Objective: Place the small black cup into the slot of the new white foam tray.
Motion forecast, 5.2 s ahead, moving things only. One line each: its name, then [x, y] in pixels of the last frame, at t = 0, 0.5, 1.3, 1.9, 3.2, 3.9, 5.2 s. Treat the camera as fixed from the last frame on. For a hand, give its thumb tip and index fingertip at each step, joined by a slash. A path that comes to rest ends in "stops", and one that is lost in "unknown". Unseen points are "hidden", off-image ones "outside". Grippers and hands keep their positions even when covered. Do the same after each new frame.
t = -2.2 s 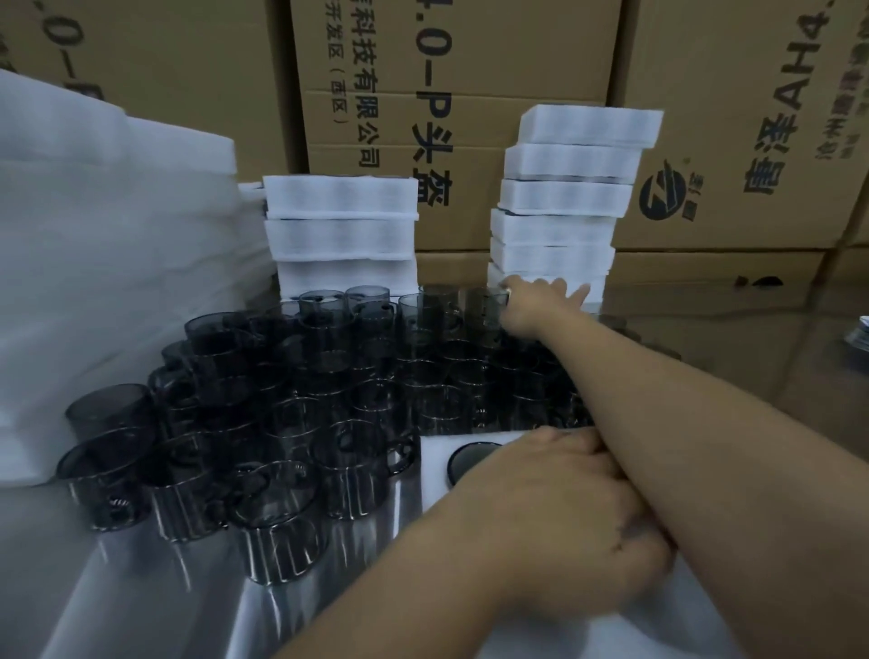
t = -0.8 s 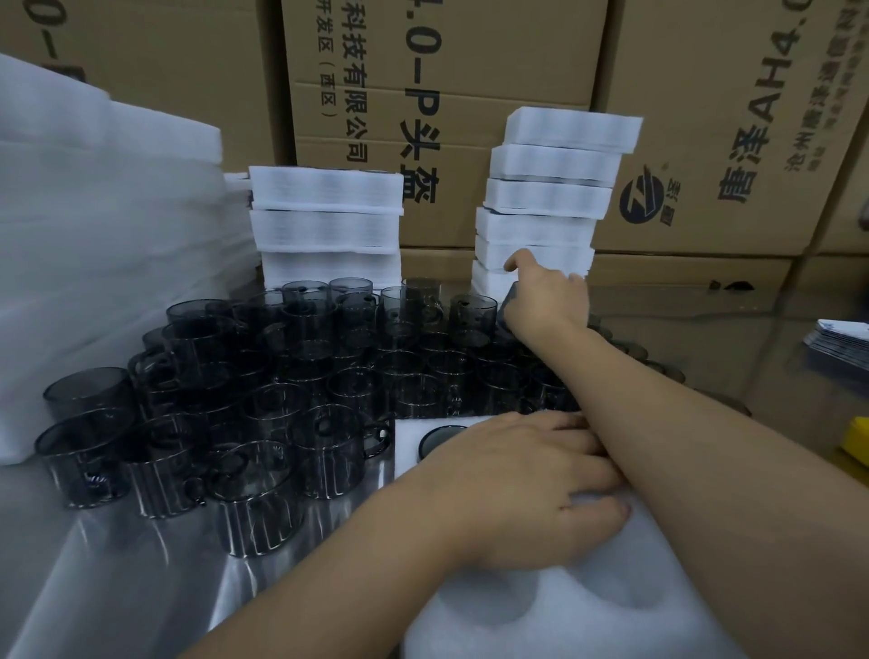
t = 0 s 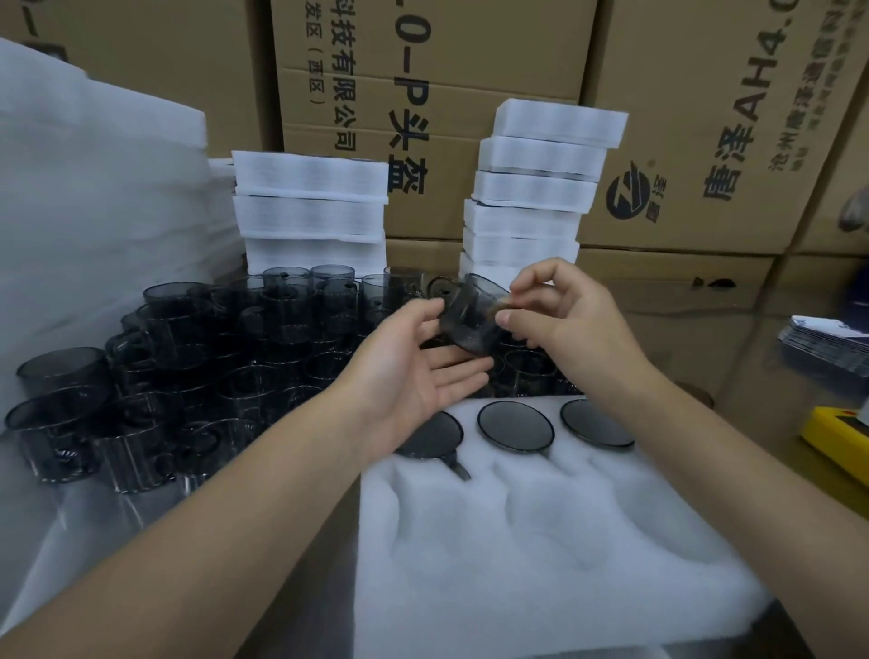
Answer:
small smoky black glass cup: [474, 314] [456, 330] [462, 324] [455, 315] [444, 503] [436, 508] [442, 531]
left hand: [448, 305]/[477, 321] [428, 308]/[459, 318] [419, 304]/[460, 316] [421, 286]/[460, 303] [376, 417]/[359, 443] [378, 510]/[343, 535] [374, 514]/[333, 538]
right hand: [495, 310]/[513, 291] [484, 325]/[483, 318] [508, 314]/[508, 315] [478, 337]/[477, 284] [427, 595]/[363, 442] [414, 626]/[368, 484] [378, 440]/[366, 431]

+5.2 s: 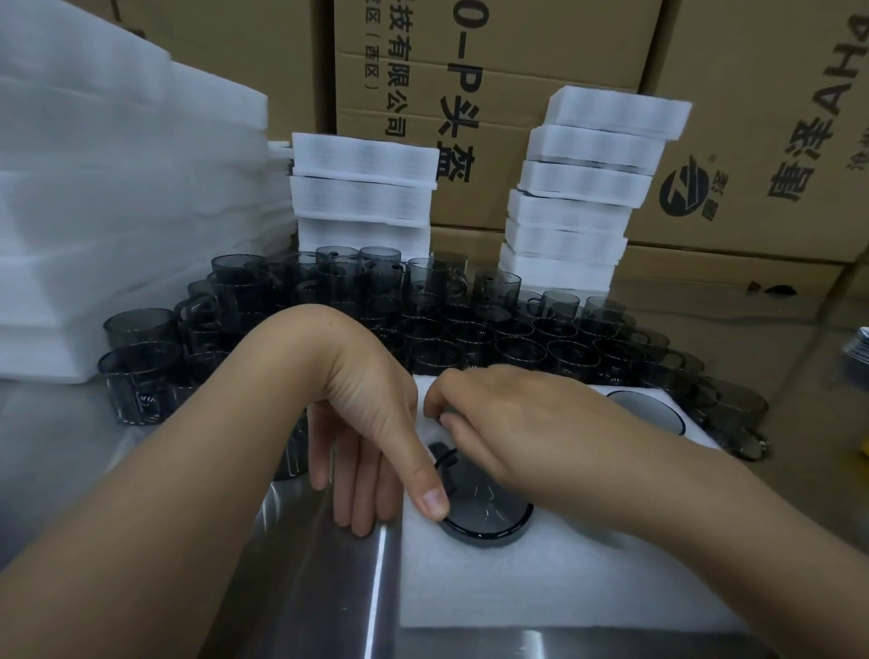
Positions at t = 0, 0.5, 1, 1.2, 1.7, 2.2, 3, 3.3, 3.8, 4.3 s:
small smoky black glass cup: [497, 294] [497, 294] [497, 294] [497, 294] [502, 290] [565, 302] [589, 327] [585, 329] [586, 343] [620, 363]
left hand: [420, 478]/[380, 496] [434, 476]/[387, 485] [435, 468]/[369, 470] [500, 359]/[449, 383] [539, 378]/[539, 389] [534, 359]/[548, 362] [551, 390]/[548, 336] [562, 394]/[559, 334] [541, 400]/[566, 340] [504, 376]/[552, 373]
right hand: [429, 409]/[415, 401] [437, 412]/[430, 391] [459, 298]/[465, 298] [488, 285]/[493, 270] [515, 285]/[516, 279] [570, 315]/[581, 321] [551, 383]/[567, 299] [551, 387]/[568, 299] [550, 399]/[569, 295] [610, 387]/[574, 310]

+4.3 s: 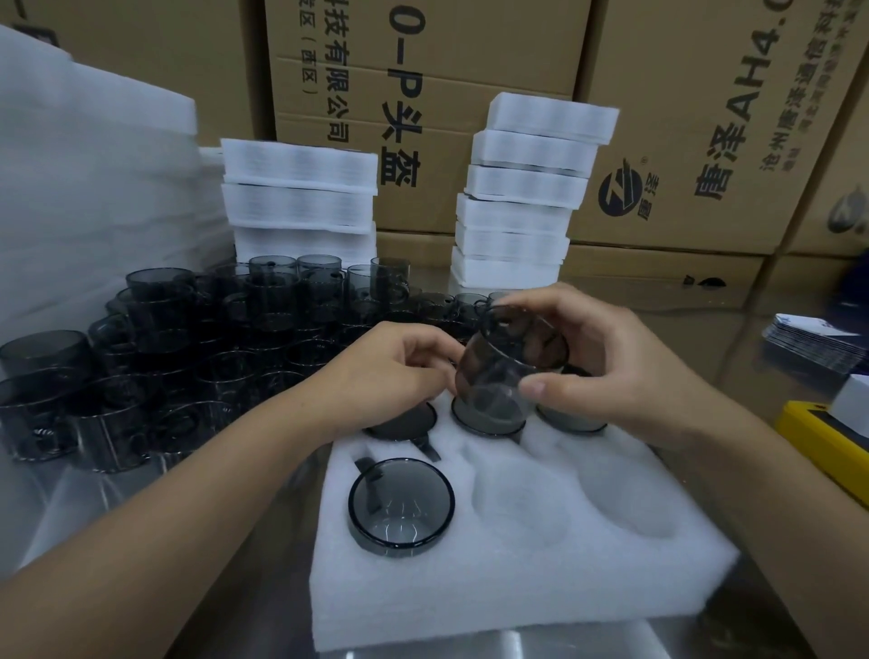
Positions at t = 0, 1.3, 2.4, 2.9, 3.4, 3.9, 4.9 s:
small smoky black glass cup: [506, 367] [522, 482] [524, 496] [523, 502] [520, 499] stops
small smoky black glass cup: [274, 300] [274, 300] [274, 300] [274, 300] [274, 300] [340, 312] [488, 340]
left hand: [436, 382]/[479, 376] [450, 377]/[482, 376] [514, 492]/[543, 388] [497, 495]/[547, 390] [489, 392]/[474, 332] [299, 311]/[290, 282] [480, 355]/[496, 340]
right hand: [520, 388]/[489, 313] [567, 518]/[482, 433] [522, 469]/[475, 385] [519, 486]/[466, 386] [512, 475]/[468, 382] [517, 472]/[466, 381] [513, 324]/[504, 341]

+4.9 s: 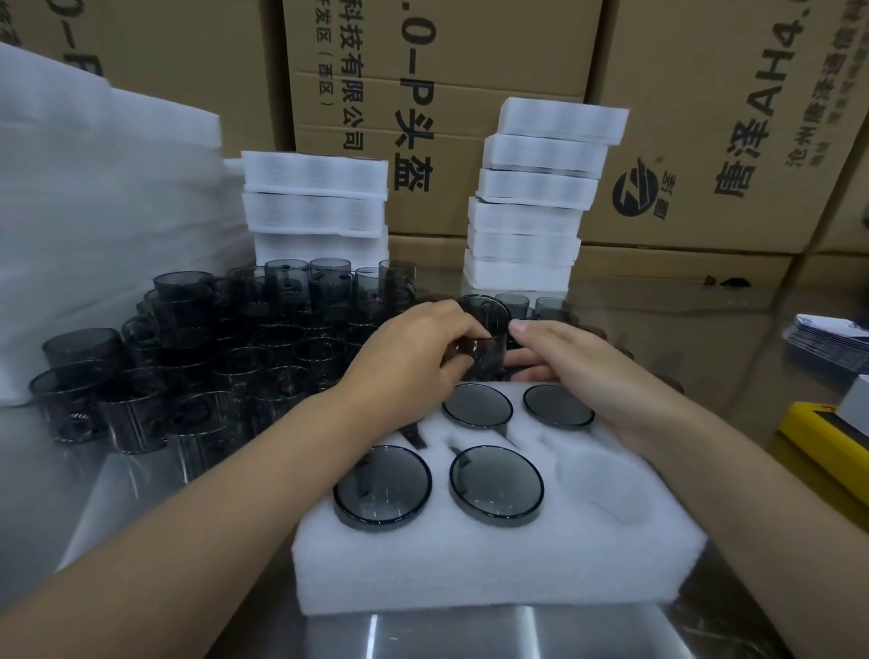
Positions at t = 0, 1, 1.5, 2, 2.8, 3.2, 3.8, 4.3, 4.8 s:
small smoky black glass cup: [479, 337] [482, 337] [479, 343] [482, 340] [483, 340] [484, 341] [543, 325] [611, 440] [602, 463]
left hand: [472, 352]/[488, 337] [481, 374]/[466, 277] [480, 376]/[469, 283] [485, 377]/[468, 289] [492, 380]/[467, 309] [492, 379]/[461, 268] [491, 358]/[479, 353] [474, 359]/[480, 369] [473, 360]/[481, 366]
right hand: [503, 321]/[495, 338] [504, 358]/[496, 335] [496, 360]/[497, 331] [510, 355]/[497, 333] [506, 361]/[477, 292] [495, 377]/[477, 292] [533, 366]/[535, 280] [667, 482]/[593, 410] [655, 512]/[585, 430]

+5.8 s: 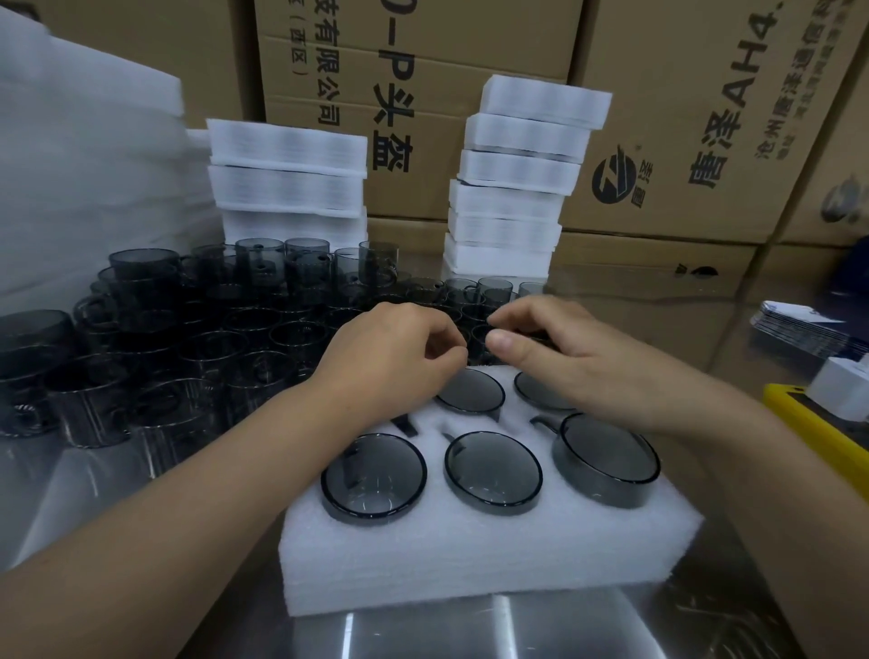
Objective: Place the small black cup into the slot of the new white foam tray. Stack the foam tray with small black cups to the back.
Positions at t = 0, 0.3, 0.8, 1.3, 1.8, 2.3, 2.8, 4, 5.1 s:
small smoky black glass cup: [493, 472] [493, 472] [493, 472] [493, 472] [493, 472] [479, 127] [303, 10] hidden hidden
white six-slot foam tray: [486, 476] [486, 476] [486, 476] [486, 476] [486, 476] [472, 185] [306, 46] [289, 99] [289, 99]
white six-slot foam tray: [22, 48] [22, 48] [22, 48] [22, 48] [22, 48] [22, 48] hidden outside [450, 286]
left hand: [468, 344]/[472, 357] [462, 353]/[470, 359] [457, 349]/[467, 355] [462, 341]/[466, 347] [438, 559]/[449, 459] [302, 154]/[413, 85] [225, 56]/outside outside [341, 349]/[368, 320]
right hand: [501, 334]/[474, 330] [450, 385]/[443, 362] [462, 387]/[446, 357] [464, 459]/[449, 357] [550, 574]/[478, 465] [591, 222]/[538, 122] [345, 56]/[326, 1] [357, 197]/[326, 202] [609, 273]/[568, 274]

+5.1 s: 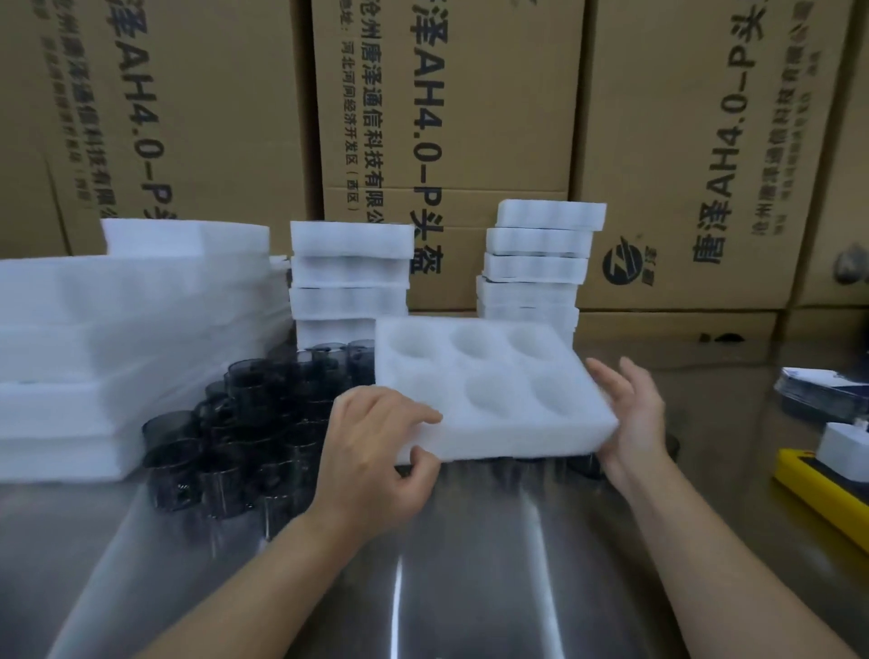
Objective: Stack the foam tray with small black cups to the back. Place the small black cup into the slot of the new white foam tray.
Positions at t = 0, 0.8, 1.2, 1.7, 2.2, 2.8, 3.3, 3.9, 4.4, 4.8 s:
white six-slot foam tray: [486, 385] [488, 436] [492, 459] [515, 526] [501, 517] [445, 487] stops
small smoky black glass cup: [423, 357] [423, 357] [423, 357] [423, 357] [423, 357] [423, 357] [423, 357] [435, 364] [448, 319] [494, 338]
left hand: [413, 435]/[429, 413] [386, 393]/[372, 350] [403, 425]/[399, 357] [405, 443]/[421, 421] [480, 432]/[488, 439] [499, 427]/[533, 423] [494, 438]/[502, 437] [492, 434]/[497, 442] [486, 426]/[516, 405] [478, 401]/[490, 379]
right hand: [612, 363]/[579, 364] [567, 376]/[553, 353] [550, 395]/[562, 376] [550, 455]/[569, 449] [549, 464]/[566, 433] [450, 328]/[444, 339] [438, 355]/[417, 333] [443, 354]/[439, 359] [453, 310]/[453, 311] [505, 330]/[492, 332]

